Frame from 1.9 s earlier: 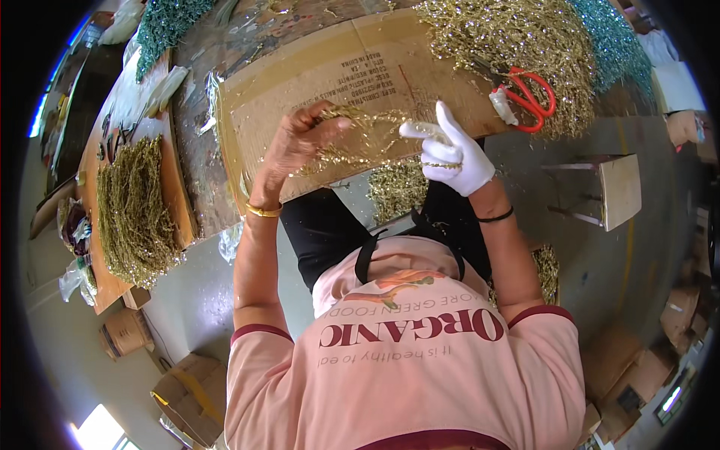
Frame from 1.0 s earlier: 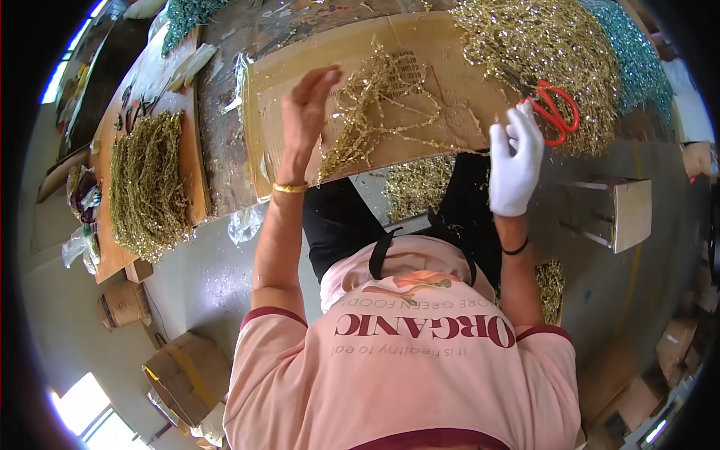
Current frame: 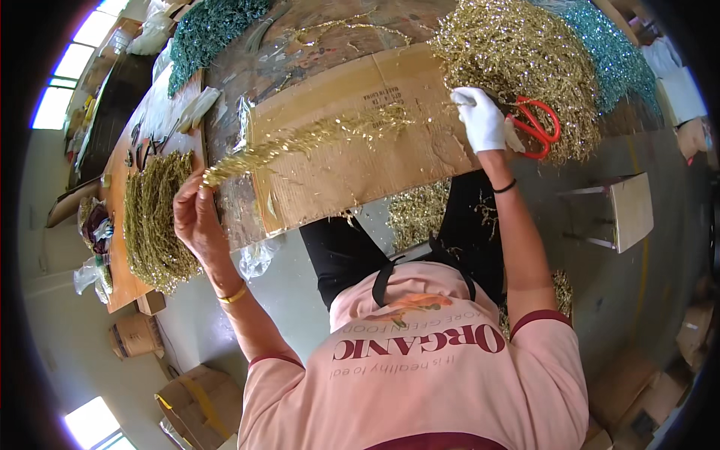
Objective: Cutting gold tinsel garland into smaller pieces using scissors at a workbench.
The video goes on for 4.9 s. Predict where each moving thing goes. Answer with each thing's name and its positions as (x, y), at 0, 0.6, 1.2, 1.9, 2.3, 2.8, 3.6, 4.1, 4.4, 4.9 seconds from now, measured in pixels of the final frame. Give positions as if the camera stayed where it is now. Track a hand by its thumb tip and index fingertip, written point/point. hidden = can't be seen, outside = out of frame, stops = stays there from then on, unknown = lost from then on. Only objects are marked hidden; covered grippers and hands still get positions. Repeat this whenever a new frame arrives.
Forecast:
gold tinsel bundle: (309, 137) (205, 176) (229, 157) (226, 76) (273, 61) (278, 49) (278, 36) (297, 30) (315, 27) (296, 37)
left hand: (201, 189)/(197, 180) (61, 188)/(58, 153) unknown
right hand: (456, 100)/(458, 88) (354, 138)/(351, 104) (329, 208)/(312, 189) (292, 150)/(305, 103) (352, 108)/(350, 114) (436, 115)/(442, 145) (432, 104)/(424, 103) (421, 126)/(411, 114) (373, 92)/(392, 76) (330, 118)/(351, 102)

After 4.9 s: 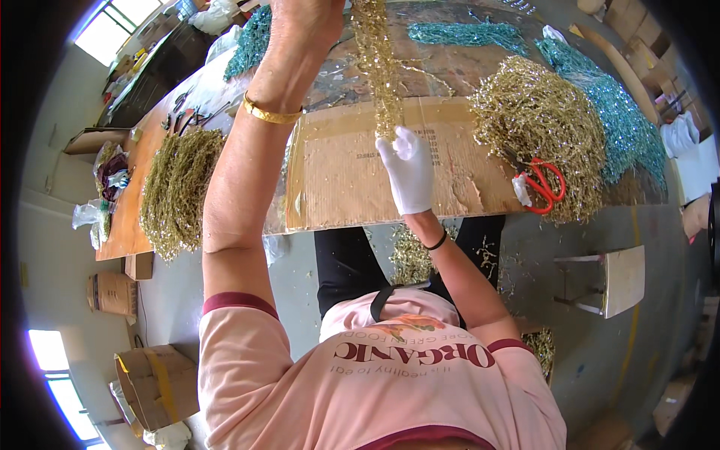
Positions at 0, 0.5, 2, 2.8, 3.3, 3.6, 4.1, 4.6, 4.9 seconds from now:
gold tinsel bundle: (379, 65) (379, 58) (357, 63) (381, 193) (410, 201) (418, 201) (382, 217) (368, 192) (378, 180)
left hand: outside outside (206, 8)/(216, 2) (288, 196)/(289, 192) (302, 201)/(304, 192) (313, 200)/(318, 192) (276, 203)/(279, 195) (321, 173)/(328, 159) (351, 149)/(370, 136)
right hand: (378, 141)/(397, 133) (409, 136)/(414, 139) (407, 138)/(411, 140) (474, 203)/(477, 175) (329, 206)/(328, 183) (345, 212)/(347, 190) (474, 239)/(461, 226) (519, 229)/(528, 213) (349, 211)/(354, 166)

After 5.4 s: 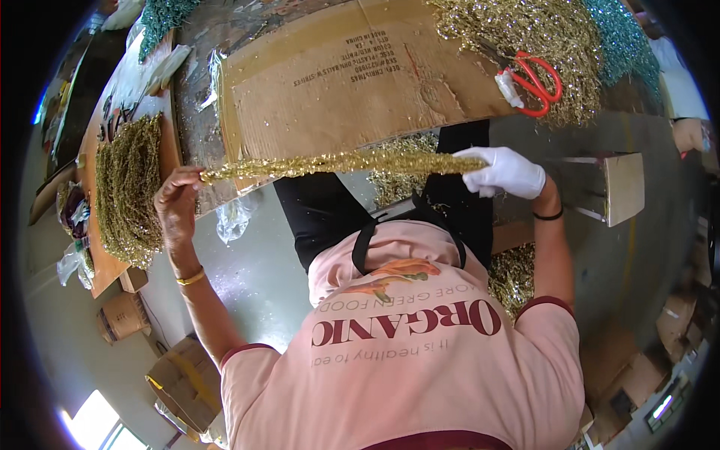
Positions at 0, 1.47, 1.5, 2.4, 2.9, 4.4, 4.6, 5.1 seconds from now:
gold tinsel bundle: (343, 163) (334, 136) (334, 137) (334, 137) (330, 142) (330, 141) (332, 141) (344, 137)
left hand: (198, 186)/(194, 180) (238, 181)/(239, 175) (237, 181)/(238, 175) (240, 182)/(238, 176) (231, 166)/(232, 153) (419, 130)/(435, 120) (427, 133)/(434, 120) (239, 188)/(233, 177)
right hand: (466, 175)/(449, 162) (459, 111)/(437, 88) (459, 111)/(437, 88) (460, 110)/(439, 87) (454, 113)/(434, 91) (452, 116)/(444, 100) (452, 115)/(442, 100) (457, 112)/(447, 96)

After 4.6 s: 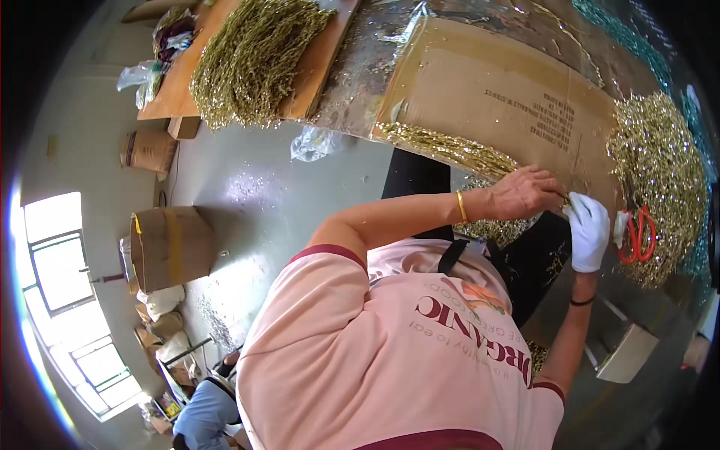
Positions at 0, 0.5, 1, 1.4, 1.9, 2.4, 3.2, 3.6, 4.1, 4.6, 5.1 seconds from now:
gold tinsel bundle: (472, 155) (480, 158) (475, 157) (478, 157) (483, 159) (492, 161) stops
red-handled scissors: (633, 229) (633, 229) (633, 229) (633, 229) (633, 229) (633, 229) (642, 237) (560, 261) (556, 257) (553, 255) (544, 250)
left hand: (547, 210)/(559, 205) (368, 128)/(371, 115) (372, 127)/(373, 122) (354, 126)/(361, 115) (551, 206)/(560, 199) (550, 197)/(557, 196) (550, 200)/(558, 198) (549, 201)/(557, 198) (548, 201)/(556, 199) stops
right hand: (570, 210)/(574, 195) (574, 211)/(579, 194) (573, 211)/(577, 194) (562, 208)/(568, 194) (562, 207)/(568, 195) (614, 224)/(620, 217) (647, 241)/(639, 231) (556, 262)/(538, 259) (546, 253)/(535, 261) (537, 265)/(540, 237) (529, 257)/(540, 260)

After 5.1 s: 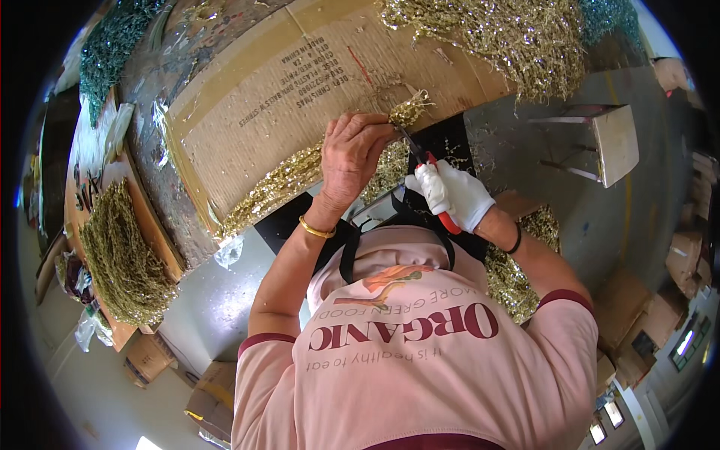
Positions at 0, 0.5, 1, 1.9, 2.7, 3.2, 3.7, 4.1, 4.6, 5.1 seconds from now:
gold tinsel bundle: (302, 169) (300, 168) (299, 170) (300, 169) (299, 170) (299, 171) (301, 168) (300, 170) (296, 173) (287, 179)
red-handled scissors: (429, 172) (429, 175) (431, 173) (432, 174) (430, 171) (431, 172) (435, 171) (439, 175) (435, 184) (413, 184)
left hand: (387, 139)/(389, 130) (384, 139)/(389, 129) (385, 140)/(389, 129) (384, 141)/(387, 132) (381, 143)/(387, 134) (382, 143)/(388, 134) (385, 140)/(386, 132) (389, 142)/(388, 133) (380, 139)/(380, 131) (377, 141)/(374, 126)
right hand: (423, 190)/(436, 179) (436, 192)/(421, 178) (436, 192)/(414, 175) (447, 177)/(432, 173) (425, 183)/(421, 186) (433, 167)/(423, 177) (431, 178)/(419, 182) (441, 168)/(427, 185) (428, 185)/(418, 200) (394, 199)/(398, 184)

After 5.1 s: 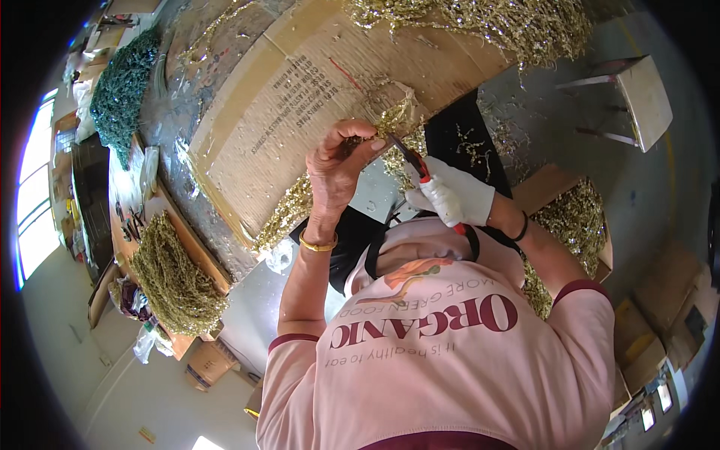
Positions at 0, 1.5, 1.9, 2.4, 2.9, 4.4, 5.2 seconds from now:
gold tinsel bundle: (298, 197) (294, 200) (296, 198) (212, 200) (95, 265) hidden hidden
red-handled scissors: (428, 180) (427, 178) (428, 172) (464, 116) (444, 130) (509, 131) (505, 132)
left hand: (379, 145)/(370, 131) (384, 150)/(382, 139) (386, 149)/(384, 137) (159, 186)/(143, 161) (79, 331)/(72, 330) outside (361, 40)/(361, 25)
right hand: (409, 198)/(414, 181) (407, 193)/(412, 170) (409, 191)/(419, 172) (454, 106)/(430, 119) (453, 108)/(413, 131) (507, 130)/(479, 131) (505, 124)/(477, 132)

